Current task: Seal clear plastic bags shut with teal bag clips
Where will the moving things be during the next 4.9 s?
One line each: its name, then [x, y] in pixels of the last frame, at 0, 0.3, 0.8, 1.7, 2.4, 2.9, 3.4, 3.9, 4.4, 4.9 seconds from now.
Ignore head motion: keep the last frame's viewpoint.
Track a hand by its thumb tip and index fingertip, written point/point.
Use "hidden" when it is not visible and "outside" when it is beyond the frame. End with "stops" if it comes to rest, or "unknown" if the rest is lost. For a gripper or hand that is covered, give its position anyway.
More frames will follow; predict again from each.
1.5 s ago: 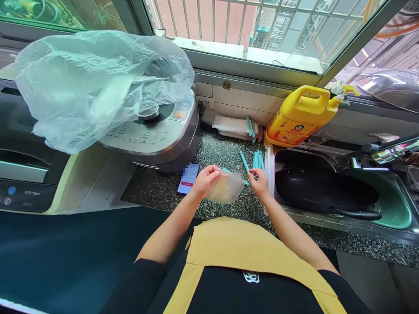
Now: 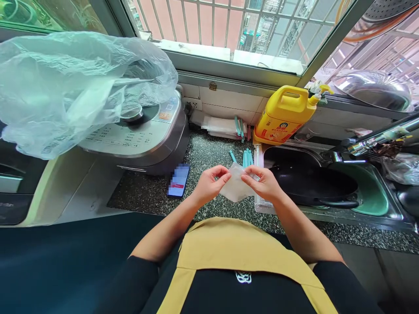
small clear plastic bag: [236, 183] [238, 185] [241, 177] [232, 174] [232, 177] [231, 182] [228, 176] [229, 173] [230, 181] [224, 186]
left hand: [233, 176]/[231, 177] [233, 179]/[231, 175] [238, 173]/[236, 172] [224, 161]/[223, 167] [222, 175]/[220, 175] [233, 170]/[230, 173] [228, 163]/[227, 171] [225, 161]/[223, 169] [224, 166]/[222, 170] [222, 171]/[223, 169]
right hand: [239, 175]/[242, 176] [244, 166]/[246, 171] [246, 166]/[249, 166] [245, 171]/[249, 173] [244, 159]/[245, 161] [236, 171]/[231, 170] [233, 176]/[223, 168] [231, 175]/[225, 171] [233, 176]/[232, 169] [229, 173]/[232, 177]

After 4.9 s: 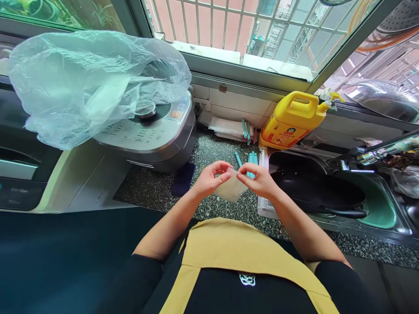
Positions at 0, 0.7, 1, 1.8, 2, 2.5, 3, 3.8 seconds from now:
left hand: [230, 172]/[230, 170] [230, 177]/[231, 164] [229, 180]/[230, 163] [224, 191]/[236, 187] [222, 191]/[233, 190] [225, 188]/[235, 191] [223, 183]/[233, 183] [218, 181]/[226, 181]
right hand: [237, 175]/[239, 179] [235, 178]/[238, 181] [233, 177]/[235, 181] [233, 172]/[234, 175] [232, 177]/[237, 180] [231, 180]/[237, 184] [238, 180]/[229, 175] [238, 190]/[237, 185]

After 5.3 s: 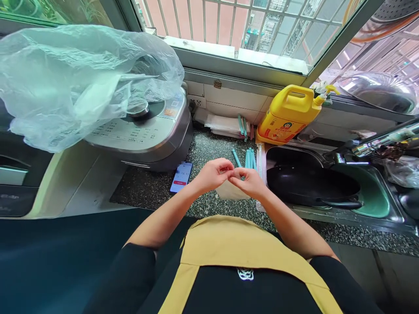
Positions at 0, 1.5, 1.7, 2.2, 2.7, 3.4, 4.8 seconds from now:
small clear plastic bag: [231, 189] [235, 180] [233, 180] [230, 187] [207, 190] [211, 185] [219, 194]
teal bag clip: [222, 167] [222, 167] [222, 167] [222, 167] [227, 172] [228, 167] [226, 181]
left hand: [233, 172]/[231, 173] [227, 172]/[226, 159] [228, 175]/[230, 161] [224, 183]/[233, 183] [204, 187]/[209, 187] [209, 181]/[212, 181] [214, 176]/[218, 186]
right hand: [228, 178]/[232, 182] [241, 174]/[237, 170] [238, 175]/[238, 167] [232, 171]/[233, 174] [235, 179]/[235, 176] [239, 175]/[238, 174] [243, 187]/[238, 182]

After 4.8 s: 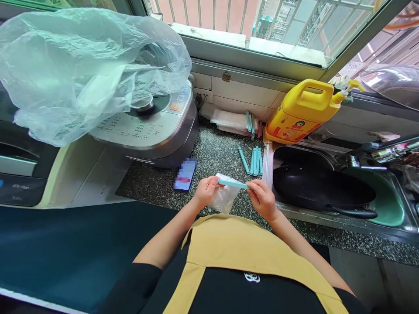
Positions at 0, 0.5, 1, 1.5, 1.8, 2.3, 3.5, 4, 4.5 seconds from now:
small clear plastic bag: [224, 195] [224, 195] [224, 196] [223, 197] [222, 195] [219, 193] [216, 189] [205, 183] [214, 181]
teal bag clip: [233, 184] [233, 185] [232, 184] [230, 184] [230, 183] [232, 182] [255, 179] [233, 179] [248, 180]
left hand: [219, 177]/[223, 187] [217, 177]/[222, 187] [217, 176]/[221, 187] [216, 175]/[220, 187] [215, 175]/[219, 185] [212, 173]/[216, 183] [208, 166]/[212, 178] [201, 168]/[202, 176] [210, 168]/[210, 175]
right hand: [249, 189]/[244, 183] [250, 189]/[244, 183] [249, 189]/[243, 183] [248, 189]/[242, 183] [247, 189]/[240, 183] [251, 187]/[247, 183] [264, 181]/[262, 179] [233, 181]/[232, 179] [248, 181]/[247, 180]

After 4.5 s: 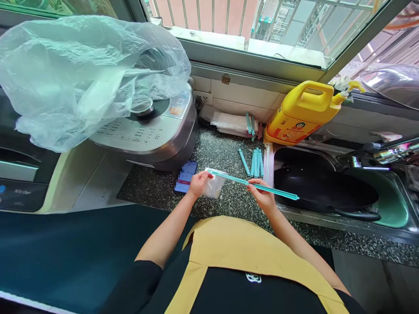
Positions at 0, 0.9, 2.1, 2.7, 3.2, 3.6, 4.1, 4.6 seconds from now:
small clear plastic bag: [215, 184] [234, 182] [231, 177] [231, 180] [232, 184] [231, 191] stops
left hand: [210, 171]/[211, 178] [227, 182]/[231, 164] [223, 169]/[220, 169] [223, 173]/[219, 174] [222, 177]/[219, 178] [223, 186]/[221, 184] [224, 184]/[221, 184] [222, 179]/[217, 186]

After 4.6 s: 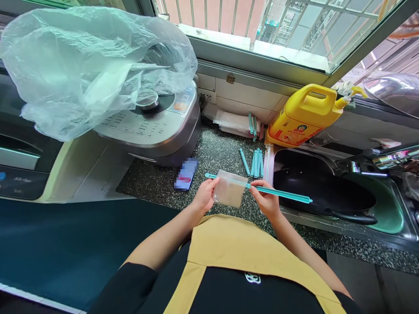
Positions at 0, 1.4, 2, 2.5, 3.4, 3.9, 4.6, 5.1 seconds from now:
small clear plastic bag: [230, 189] [229, 189] [230, 196] [233, 197] [232, 185] [232, 187] [232, 188] [234, 192]
teal bag clip: [253, 187] [249, 188] [252, 196] [255, 199] [241, 179] [232, 182] stops
left hand: [223, 176]/[217, 183] [222, 177]/[219, 180] [226, 178]/[224, 183] [230, 180]/[228, 182] [225, 172]/[223, 177] [228, 178]/[223, 179] [228, 181]/[225, 181] [229, 182]/[227, 184]
right hand: [250, 187]/[249, 185] [264, 179]/[258, 173] [241, 183]/[242, 187] [228, 179]/[233, 181] [259, 190]/[257, 185] [253, 188]/[248, 184] [248, 188]/[248, 183] [248, 189]/[249, 190]

